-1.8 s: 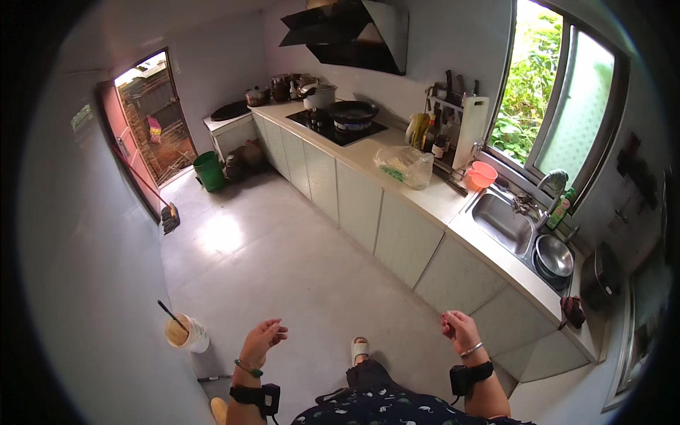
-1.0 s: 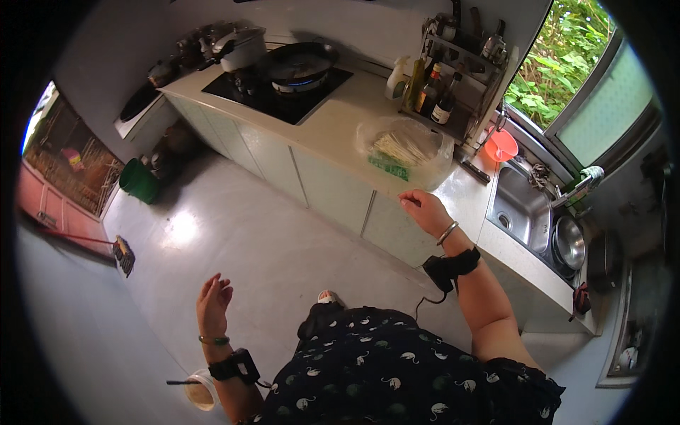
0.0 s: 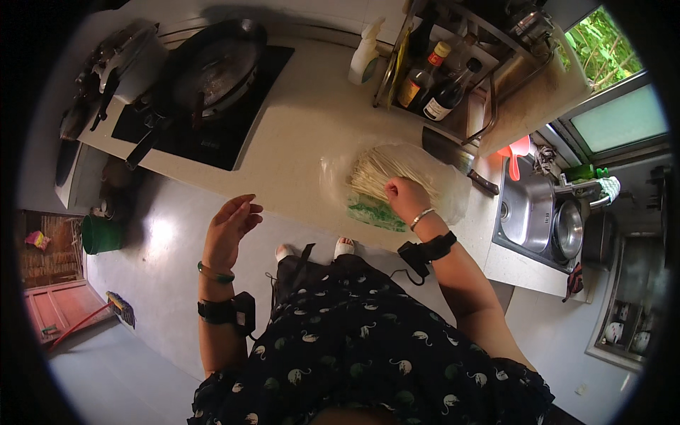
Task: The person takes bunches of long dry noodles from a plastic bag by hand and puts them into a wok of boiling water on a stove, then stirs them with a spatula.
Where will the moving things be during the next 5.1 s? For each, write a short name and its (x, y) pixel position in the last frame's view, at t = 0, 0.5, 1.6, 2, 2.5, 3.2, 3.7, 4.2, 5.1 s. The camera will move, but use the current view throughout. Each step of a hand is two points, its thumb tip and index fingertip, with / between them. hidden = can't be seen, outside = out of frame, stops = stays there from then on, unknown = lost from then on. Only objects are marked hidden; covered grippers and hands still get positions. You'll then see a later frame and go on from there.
bunch of long dry noodles: hidden (391, 181) (442, 177) (429, 170) (424, 170) (440, 181) (447, 186) (462, 178) (303, 143)
left hand: (244, 203)/(253, 197) (233, 172)/(243, 167) (263, 170)/(273, 168) (343, 181)/(349, 181) (418, 173)/(420, 168) (324, 153)/(332, 153) (310, 157)/(319, 157) (322, 159)/(332, 159) (210, 182)/(219, 178)
right hand: (388, 193)/(390, 190) (374, 195)/(385, 177) (440, 164)/(442, 160) (424, 162)/(420, 158) (410, 183)/(412, 168) (435, 170)/(428, 175) (445, 172)/(436, 176) (495, 164)/(485, 163) (297, 130)/(294, 137)

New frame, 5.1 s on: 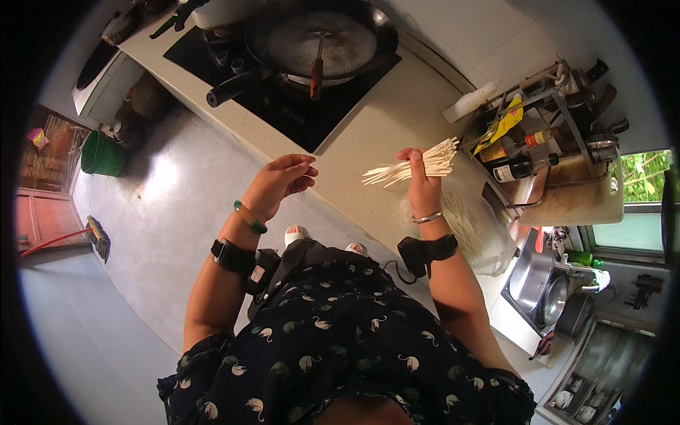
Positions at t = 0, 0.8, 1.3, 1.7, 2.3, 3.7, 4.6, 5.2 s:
bunch of long dry noodles: (413, 167) (411, 173) (452, 183) (445, 179) (433, 169) (354, 61) stops
left hand: (305, 162)/(313, 161) (322, 165)/(329, 165) (391, 161)/(404, 180) (409, 211)/(419, 210) (387, 184)/(398, 185) (286, 153)/(295, 154) (403, 190)/(398, 187) (409, 200)/(403, 201)
right hand: (414, 153)/(405, 156) (407, 161)/(399, 165) (484, 161)/(473, 173) (475, 158)/(462, 165) (453, 149)/(442, 152) (376, 47)/(373, 52) (447, 225)/(449, 220) (431, 228)/(446, 212)

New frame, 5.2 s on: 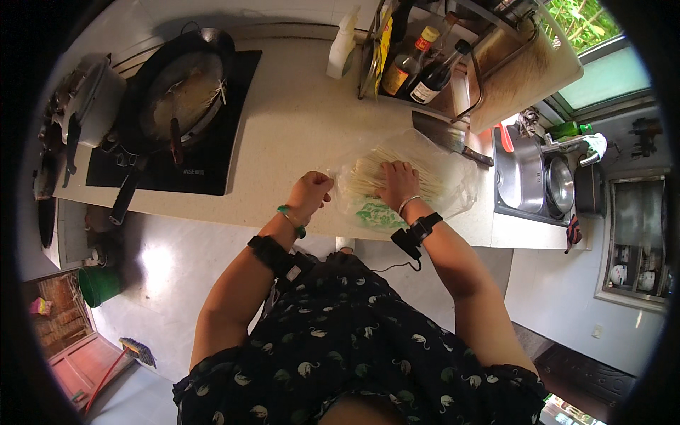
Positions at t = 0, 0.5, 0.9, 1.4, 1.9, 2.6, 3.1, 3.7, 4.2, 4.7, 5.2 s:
bunch of long dry noodles: hidden (392, 186) (434, 157) (481, 161) (475, 169) (502, 151) (357, 105) (298, 159) (296, 151) (306, 149) (302, 144)
left hand: (333, 180)/(329, 184) (324, 175)/(321, 178) (332, 176)/(330, 178) (327, 175)/(322, 172) (414, 189)/(414, 170) (401, 178)/(403, 170) (286, 182)/(294, 175) (235, 202)/(241, 195) (300, 195)/(290, 180) (273, 188)/(273, 181) (257, 192)/(261, 187)
right hand: (380, 189)/(386, 165) (391, 190)/(390, 179) (427, 167)/(429, 164) (482, 153)/(478, 147) (483, 160)/(479, 157) (530, 143)/(524, 136) (372, 80)/(366, 77) (291, 139)/(291, 142) (286, 145)/(287, 148) (292, 141)/(294, 144) (296, 125)/(295, 132)

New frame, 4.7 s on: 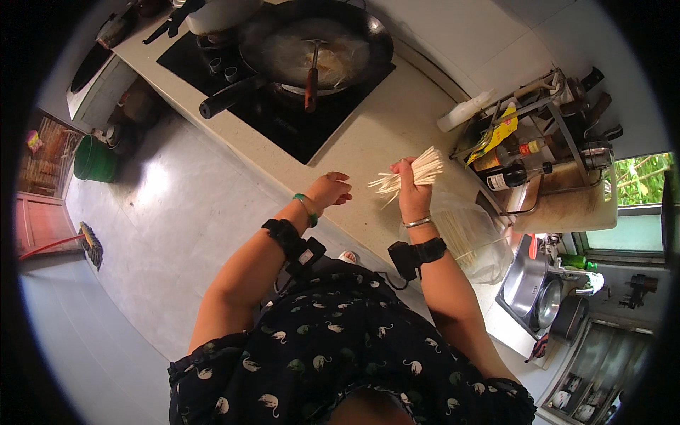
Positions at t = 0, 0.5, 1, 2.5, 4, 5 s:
bunch of long dry noodles: (409, 175) (409, 169) (407, 173) (419, 156) (413, 138) (287, 53)
left hand: (351, 186)/(349, 180) (336, 182)/(337, 179) (340, 185)/(341, 182) (395, 200)/(402, 206) (386, 172)/(393, 183) (295, 67)/(297, 73)
right hand: (403, 162)/(401, 165) (414, 153)/(408, 156) (413, 158)/(406, 163) (422, 148)/(407, 133) (429, 145)/(426, 138) (341, 92)/(340, 95)

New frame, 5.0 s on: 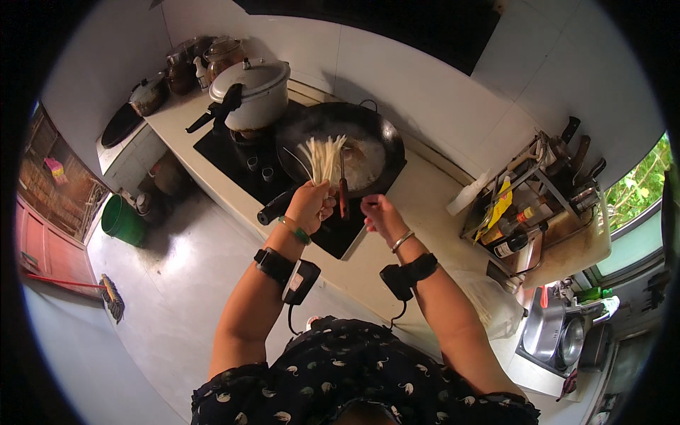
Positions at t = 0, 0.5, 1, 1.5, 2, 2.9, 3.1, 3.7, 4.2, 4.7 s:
clear plastic noodle bag with green print: (483, 305) (483, 305) (483, 305) (483, 305) (483, 315) (497, 313) (497, 312) (496, 313) (489, 314) (485, 313)
bunch of long dry noodles: (321, 166) (320, 153) (357, 175) hidden hidden hidden hidden hidden hidden hidden
bunch of long dry noodles: hidden hidden hidden hidden hidden hidden (457, 303) (459, 305) (482, 311) (508, 310)
left hand: (329, 179)/(331, 184) (337, 156)/(340, 162) (356, 157)/(353, 147) (433, 289)/(419, 271) (430, 292)/(429, 282) (449, 272)/(446, 269) (448, 272)/(445, 268) (444, 274)/(442, 269) (444, 273)/(441, 271) (438, 270)/(434, 269)
right hand: (367, 199)/(366, 200) (438, 235)/(431, 232) (490, 300)/(485, 299) (453, 313)/(455, 307) (448, 328)/(452, 320) (460, 308)/(468, 297) (456, 311)/(463, 300) (464, 310)/(467, 302) (476, 311)/(480, 300) (503, 309)/(497, 310)

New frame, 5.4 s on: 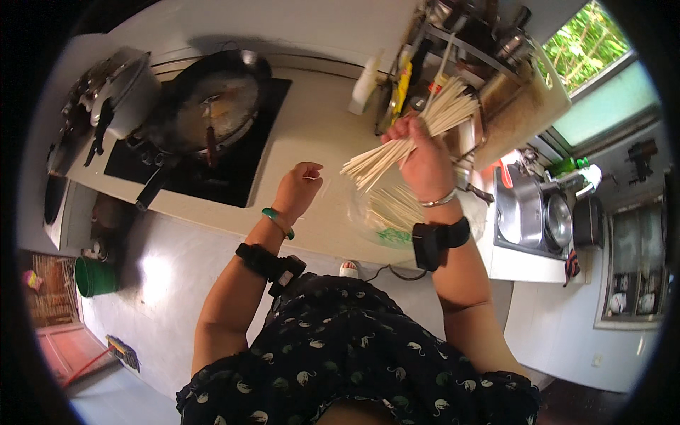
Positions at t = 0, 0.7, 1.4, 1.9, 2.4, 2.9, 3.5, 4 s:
bunch of long dry noodles: (412, 138) (324, 174) (336, 170) (338, 165) (354, 154) (379, 142) (329, 112) (311, 137)
left hand: (319, 180)/(320, 170) (309, 161)/(310, 150) (282, 175)/(283, 169) (277, 185)/(277, 180) (308, 217)/(306, 219) (313, 216)/(314, 218) (316, 218)/(316, 220) (276, 160)/(294, 167)
right hand: (422, 122)/(410, 126) (316, 172)/(315, 173) (328, 159)/(327, 164) (331, 151)/(329, 155) (360, 134)/(354, 140) (410, 118)/(407, 120) (359, 81)/(355, 82) (324, 95)/(320, 98)

